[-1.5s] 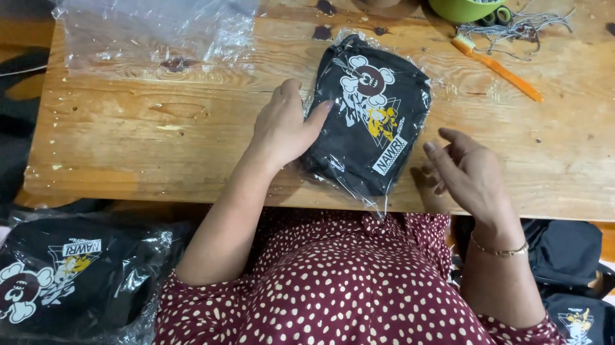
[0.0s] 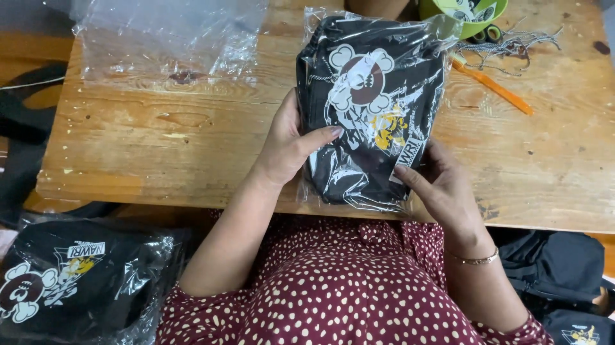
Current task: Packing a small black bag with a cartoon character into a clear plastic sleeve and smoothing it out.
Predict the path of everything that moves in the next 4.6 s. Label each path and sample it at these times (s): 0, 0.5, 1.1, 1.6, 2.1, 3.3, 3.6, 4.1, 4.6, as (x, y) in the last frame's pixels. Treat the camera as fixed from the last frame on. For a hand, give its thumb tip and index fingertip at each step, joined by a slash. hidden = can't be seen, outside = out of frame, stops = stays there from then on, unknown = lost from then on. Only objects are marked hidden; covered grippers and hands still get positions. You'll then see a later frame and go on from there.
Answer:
black cartoon bag in clear plastic sleeve: (372, 110) (380, 99) (371, 99) (377, 106) (356, 128) (365, 143) (362, 141) (380, 109) (356, 117)
left hand: (346, 127)/(330, 92) (346, 118)/(329, 72) (337, 115)/(322, 76) (333, 125)/(319, 67) (325, 123)/(325, 80) (358, 119)/(384, 73) (355, 121)/(389, 83) (312, 77)/(303, 72) (300, 103)/(273, 95)
right hand: (394, 168)/(407, 131) (395, 179)/(402, 145) (402, 170)/(418, 126) (393, 183)/(414, 132) (395, 176)/(404, 139) (404, 107)/(405, 90) (407, 110)/(409, 99) (430, 81)/(430, 75) (413, 112)/(421, 78)

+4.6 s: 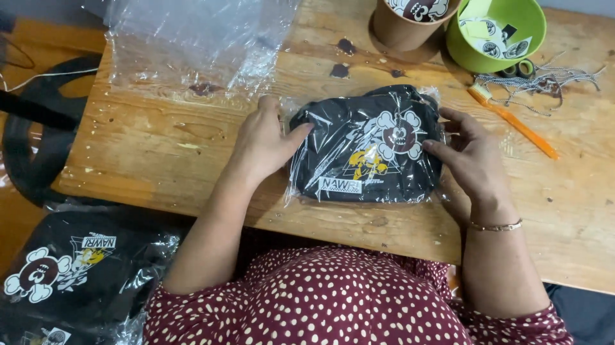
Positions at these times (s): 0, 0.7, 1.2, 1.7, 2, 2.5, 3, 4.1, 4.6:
black cartoon bag in clear plastic sleeve: (366, 146) (370, 144) (362, 127) (376, 122) (352, 115) (203, 139) outside (60, 277) (36, 311)
left hand: (311, 128)/(284, 116) (372, 112)/(341, 103) (359, 109)/(346, 102) (351, 109)/(344, 102) (329, 98)/(327, 86) (129, 144)/(148, 128) outside (56, 294)/outside (46, 316)/(1, 329)
right hand: (426, 146)/(438, 112) (423, 137)/(443, 122) (461, 115)/(468, 121) (411, 131)/(415, 112) (403, 134)/(406, 113) (287, 167)/(287, 100) (57, 234)/(36, 185) (110, 266)/(95, 241) (101, 293)/(81, 274)

